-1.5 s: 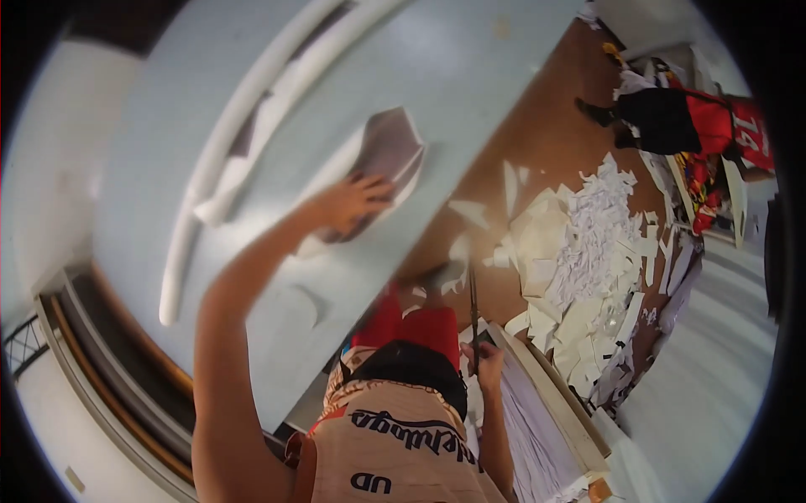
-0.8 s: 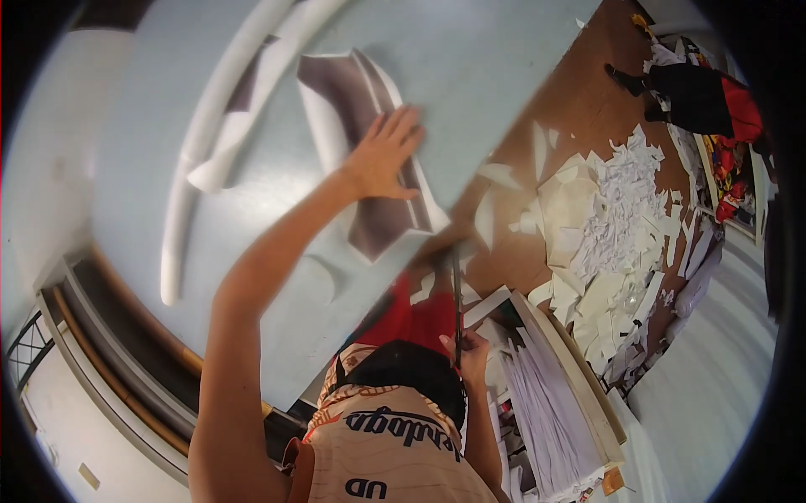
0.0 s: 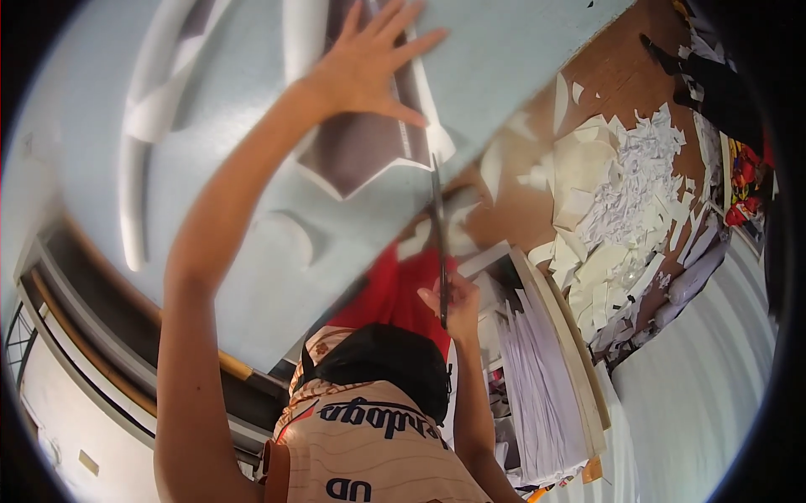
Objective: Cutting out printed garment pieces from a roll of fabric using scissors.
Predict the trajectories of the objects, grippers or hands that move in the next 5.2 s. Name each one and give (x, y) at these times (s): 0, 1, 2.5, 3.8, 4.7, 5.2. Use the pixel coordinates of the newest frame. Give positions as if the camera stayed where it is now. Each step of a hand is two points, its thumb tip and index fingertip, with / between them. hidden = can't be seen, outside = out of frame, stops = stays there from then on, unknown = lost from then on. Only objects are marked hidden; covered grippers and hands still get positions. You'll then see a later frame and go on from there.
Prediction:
large black scissors: (442, 249) (433, 237) (428, 215) (430, 185) (415, 120) (423, 100)
small curled printed garment piece: (363, 82) (335, 88) (350, 67) (366, 67) (381, 45) (390, 45)
left hand: (421, 124)/(435, 24) (398, 126)/(391, 22) (396, 165)/(402, 139) (389, 174)/(395, 162) stops
right hand: (414, 290)/(437, 297) (410, 279)/(427, 290) (404, 260)/(422, 275) (406, 229)/(419, 238) (386, 169)/(402, 184) (393, 147)/(409, 167)

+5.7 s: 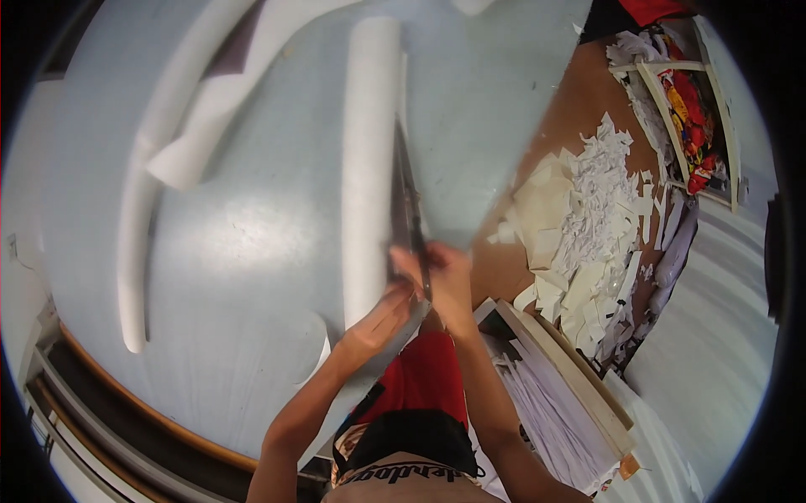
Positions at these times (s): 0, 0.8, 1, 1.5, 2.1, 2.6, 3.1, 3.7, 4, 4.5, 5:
large black scissors: (413, 211) (407, 159) (403, 144) (406, 122) (498, 228) (579, 360) (700, 328) (749, 250) hidden hidden hidden
small curled printed garment piece: (374, 176) (369, 175) (365, 172) (365, 168) (378, 176) (504, 204) (721, 323) (752, 209) hidden hidden hidden
left hand: (401, 306)/(406, 299) (403, 303)/(408, 299) (402, 303)/(408, 298) (400, 301)/(403, 295) (397, 277)/(372, 250) (519, 315)/(513, 309) (733, 303)/(730, 300) (756, 207)/(752, 207) unknown
right hand: (396, 251)/(415, 270) (384, 176)/(404, 207) (380, 151)/(399, 184) (379, 120)/(399, 158) (490, 247)/(492, 275) (571, 369)/(563, 385) (696, 332)/(687, 335) (746, 236)/(742, 241) unknown

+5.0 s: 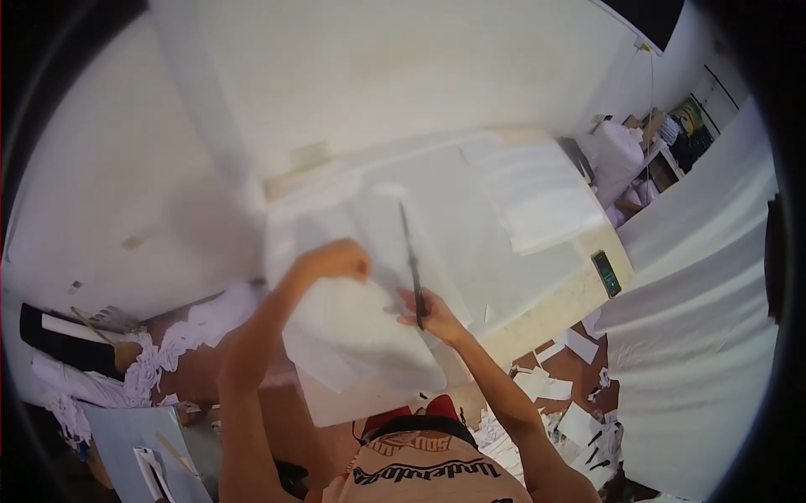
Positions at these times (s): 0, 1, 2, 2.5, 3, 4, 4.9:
large black scissors: (414, 270) (451, 220) (456, 224) (445, 231) (452, 244) (454, 245) (439, 271)
small curled printed garment piece: (359, 324) (405, 237) (396, 238) (386, 237) (389, 240) (403, 263) (387, 254)
left hand: (362, 285)/(362, 279) (384, 202)/(385, 187) (368, 223)/(353, 198) (342, 223)/(339, 216) (356, 235)/(341, 221) (384, 282)/(375, 269) (418, 228)/(401, 203)
right hand: (398, 320)/(401, 298) (432, 245)/(441, 242) (437, 245)/(448, 248) (430, 259)/(437, 258) (434, 273)/(448, 272) (441, 275)/(453, 271) (430, 294)/(437, 298)

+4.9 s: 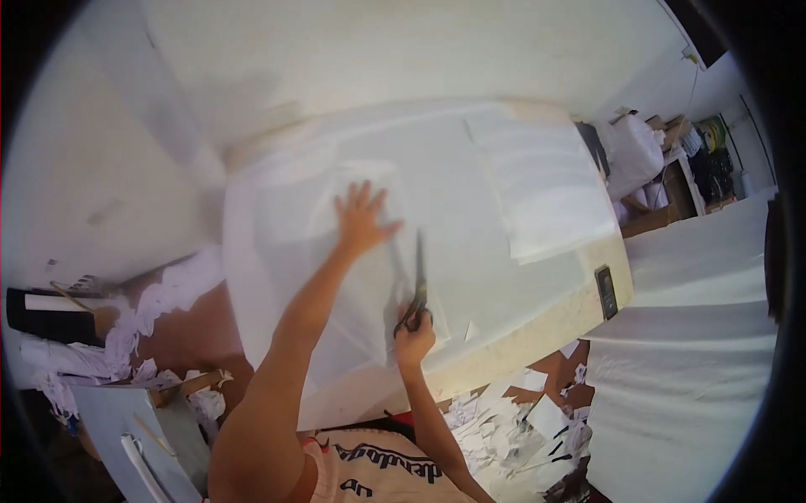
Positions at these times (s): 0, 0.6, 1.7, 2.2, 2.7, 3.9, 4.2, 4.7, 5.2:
large black scissors: (419, 287) (434, 293) outside outside outside outside stops
small curled printed garment piece: (359, 258) (366, 273) hidden hidden hidden hidden hidden hidden hidden
long roll of printed garment panels: (141, 468) (141, 468) (141, 468) (141, 468) (141, 468) outside stops
left hand: (401, 227)/(383, 191) (384, 362)/(369, 337) outside outside outside outside outside outside outside
right hand: (404, 314)/(412, 319) (415, 321)/(422, 321) outside outside outside outside stops

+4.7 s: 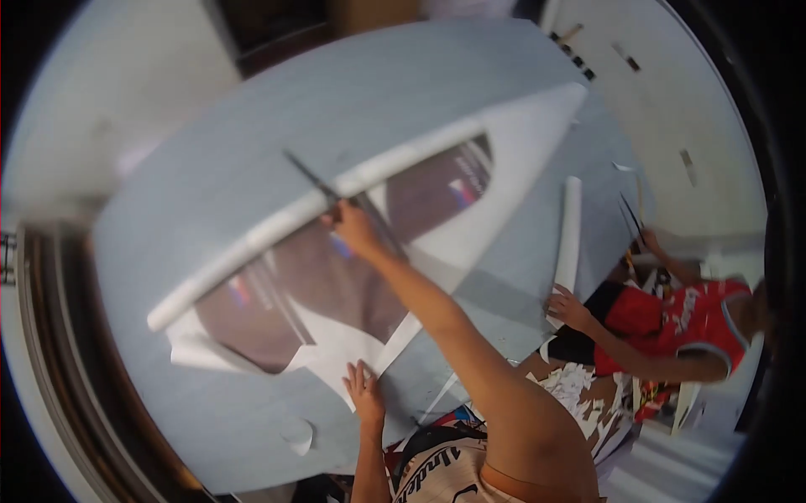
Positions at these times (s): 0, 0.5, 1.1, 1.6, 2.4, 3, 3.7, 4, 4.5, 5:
large black scissors: (321, 187) (332, 201) (352, 150) (439, 216) (551, 275) (566, 248) (557, 252) (546, 249) (565, 260) (562, 265)
long roll of printed garment panels: (359, 245) (357, 245) (359, 230) (391, 247) (465, 266) (477, 240) (471, 222) (414, 218) (394, 241) (392, 232)
left hand: (373, 382)/(374, 377) (370, 382)/(367, 375) (383, 373)/(367, 358) (373, 366)/(357, 352) (353, 345)/(350, 326) (374, 354)/(350, 314) (354, 300)/(329, 278) (332, 274)/(318, 261) (340, 347)/(299, 348) (353, 347)/(320, 353)
right hand: (326, 216)/(340, 211) (340, 232)/(356, 227) (366, 179)/(377, 160) (429, 242)/(445, 244) (536, 284)/(540, 297) (560, 237)/(547, 249) (549, 251)/(546, 267) (542, 250)/(541, 263) (551, 253)/(551, 268) (553, 261)/(551, 276)

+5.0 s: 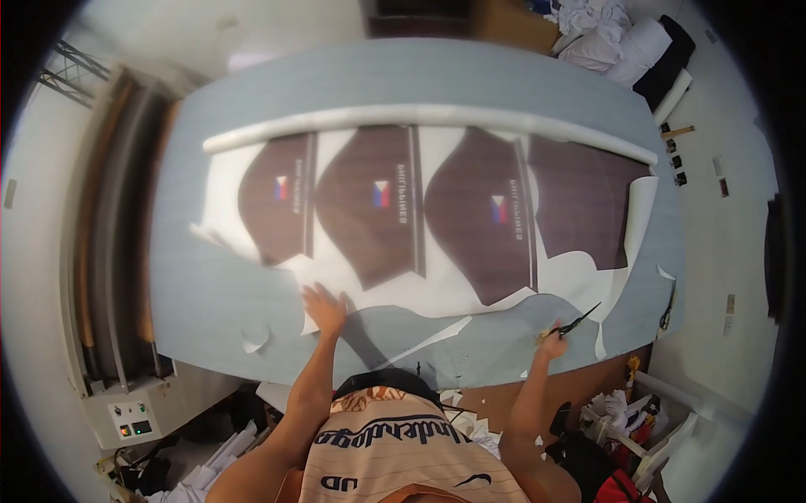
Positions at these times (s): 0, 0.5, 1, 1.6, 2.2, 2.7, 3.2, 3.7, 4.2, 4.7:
large black scissors: (569, 327) (460, 160) (435, 94) (502, 278) (515, 330) (527, 327) (483, 367) (352, 372) (342, 338) (320, 295)
long roll of printed garment panels: (428, 207) (433, 199) (416, 181) (438, 173) (431, 195) (421, 187) (416, 190) (396, 200) (392, 211) (377, 207)
left hand: (345, 291)/(316, 280) (350, 286)/(317, 283) (356, 286)/(322, 281) (351, 286)/(319, 283) (333, 319)/(315, 316) (322, 326)/(322, 327) (315, 330)/(317, 332) (315, 333)/(316, 338) (316, 338)/(316, 341) (320, 340)/(323, 344)
right hand: (563, 318)/(554, 332) (438, 172)/(445, 183) (409, 99)/(422, 111) (478, 283)/(489, 294) (485, 325)/(492, 335) (498, 328)/(499, 331) (471, 360)/(471, 367) (349, 389)/(354, 400) (342, 357)/(354, 366) (327, 310)/(339, 318)

